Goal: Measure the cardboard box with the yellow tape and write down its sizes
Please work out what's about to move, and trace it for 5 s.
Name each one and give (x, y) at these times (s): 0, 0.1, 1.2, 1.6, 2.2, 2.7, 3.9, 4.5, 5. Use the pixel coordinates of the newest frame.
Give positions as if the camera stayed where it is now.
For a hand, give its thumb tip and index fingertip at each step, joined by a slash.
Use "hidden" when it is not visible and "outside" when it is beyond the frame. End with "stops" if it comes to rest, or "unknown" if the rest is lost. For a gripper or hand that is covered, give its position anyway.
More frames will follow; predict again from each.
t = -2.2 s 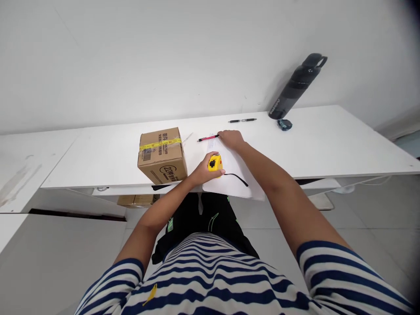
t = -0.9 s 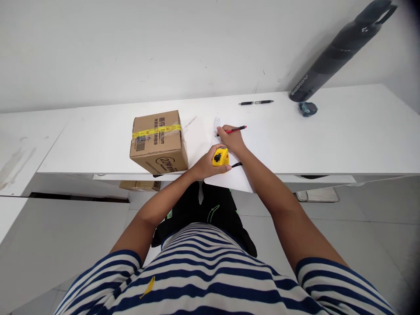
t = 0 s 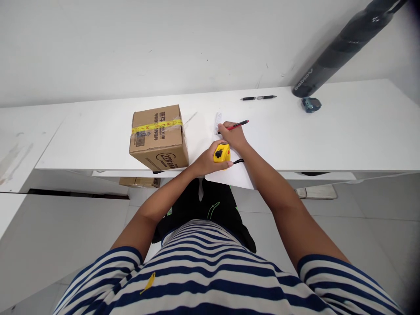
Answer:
yellow tape measure: (222, 153) (222, 153) (221, 152) (222, 161) (181, 184) (225, 110) (190, 116) (151, 168) (157, 159)
red pen: (234, 127) (233, 127) (235, 126) (228, 127) (205, 155) stops
left hand: (232, 164)/(227, 144) (232, 164)/(228, 144) (232, 163)/(226, 143) (233, 176)/(222, 149) (157, 210)/(166, 151) (79, 121)/(86, 134) (141, 131)/(132, 142) (160, 97)/(155, 107) (166, 109)/(163, 121)
right hand: (219, 125)/(226, 133) (218, 126)/(226, 133) (221, 125)/(225, 133) (230, 123)/(227, 118) (189, 193)/(171, 179) (224, 121)/(225, 98) (187, 129)/(189, 110) (135, 187)/(128, 164) (131, 176)/(137, 144)

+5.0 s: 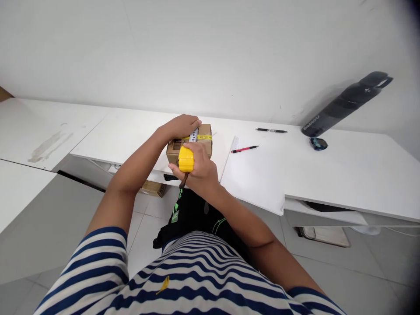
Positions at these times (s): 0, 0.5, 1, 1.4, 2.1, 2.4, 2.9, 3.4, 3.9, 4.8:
cardboard box with yellow tape: (192, 144) (189, 152) (177, 140) (171, 135) stops
yellow tape measure: (186, 158) (209, 158) (222, 142) (202, 150) (221, 130) (222, 131) (233, 166) (226, 157) (218, 145) (213, 145)
red pen: (245, 149) (245, 149) (245, 149) (245, 149) (245, 149) (245, 149) (245, 149) (249, 146) (252, 136) (252, 145)
left hand: (201, 121)/(195, 131) (205, 115)/(204, 131) unknown
right hand: (168, 166)/(178, 142) (194, 172)/(218, 147) (219, 138)/(226, 134) (197, 165)/(203, 142) (219, 141)/(217, 123) (217, 140)/(219, 123) (225, 177)/(243, 163) (249, 156)/(243, 145) (245, 139)/(244, 142) (237, 142)/(243, 151)

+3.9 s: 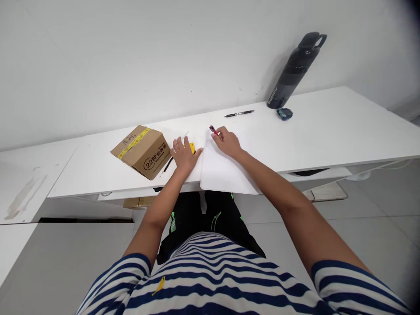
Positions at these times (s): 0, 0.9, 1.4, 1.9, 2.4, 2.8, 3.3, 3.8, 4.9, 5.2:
cardboard box with yellow tape: (142, 151) (142, 151) (142, 151) (142, 151) (142, 151) (142, 151) (142, 151) (142, 151) (154, 158) (140, 164)
yellow tape measure: (192, 148) (187, 149) (187, 149) (187, 149) (187, 149) (187, 149) (191, 148) (194, 155) (202, 158) (185, 172)
red pen: (216, 132) (217, 141) (217, 142) (218, 142) (219, 141) (220, 142) (220, 143) (203, 143) (186, 151) (186, 151)
left hand: (202, 148)/(189, 140) (211, 158)/(207, 154) (211, 158)/(207, 154) (211, 158)/(206, 154) (211, 158)/(208, 155) (211, 158)/(207, 155) (202, 153)/(200, 145) (195, 158)/(196, 153) (164, 162)/(157, 141) (172, 170)/(167, 174)
right hand: (213, 135)/(215, 137) (208, 140)/(216, 147) (209, 140)/(217, 148) (211, 140)/(215, 148) (213, 140)/(218, 146) (212, 140)/(216, 147) (212, 139)/(215, 147) (216, 152)/(212, 137) (195, 169)/(203, 152) (178, 189)/(183, 168)

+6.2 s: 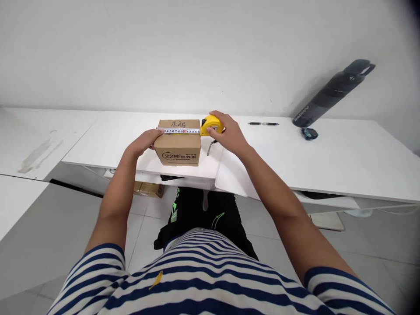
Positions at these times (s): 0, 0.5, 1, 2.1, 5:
cardboard box with yellow tape: (178, 142) (178, 142) (178, 142) (169, 148) (164, 128)
yellow tape measure: (212, 125) (196, 155) (169, 153) (238, 125) hidden
left hand: (163, 130)/(164, 137) (157, 102)/(155, 109) (184, 121)/(182, 119) (161, 146)/(162, 142) unknown
right hand: (208, 131)/(207, 114) (187, 157)/(187, 142) (168, 150)/(165, 149) (246, 119)/(233, 122) unknown

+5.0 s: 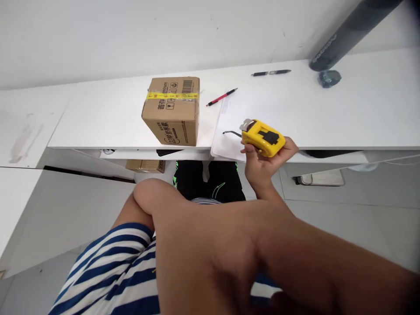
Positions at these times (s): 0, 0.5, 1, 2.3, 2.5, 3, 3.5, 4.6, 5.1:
yellow tape measure: hidden (255, 135) (248, 134) (199, 112) stops
red pen: (222, 97) (222, 97) (222, 97) (239, 97) (242, 97) (241, 107) stops

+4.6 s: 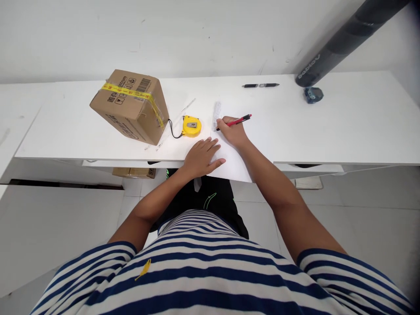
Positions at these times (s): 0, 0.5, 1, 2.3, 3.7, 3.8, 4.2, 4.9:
cardboard box with yellow tape: (131, 106) (131, 106) (131, 106) (131, 106) (131, 106) (131, 106) (131, 106) (171, 143)
yellow tape measure: (192, 126) (192, 126) (192, 126) (208, 126) (200, 83) (199, 90) (188, 92) (203, 110)
red pen: (234, 123) (235, 122) (236, 122) (229, 146) (229, 146) (229, 146) (229, 146) hidden
left hand: (224, 161)/(220, 147) (224, 160)/(220, 146) (224, 160)/(220, 147) (190, 140)/(183, 97) (98, 84)/(92, 99) (107, 89)/(106, 107) (127, 98)/(133, 106) (166, 118)/(172, 121)
right hand: (217, 119)/(223, 129) (217, 117)/(227, 129) (220, 118)/(226, 129) (200, 137)/(207, 124) (191, 94)/(193, 64) (189, 95)/(189, 69) (176, 105)/(178, 74) (194, 126)/(193, 94)

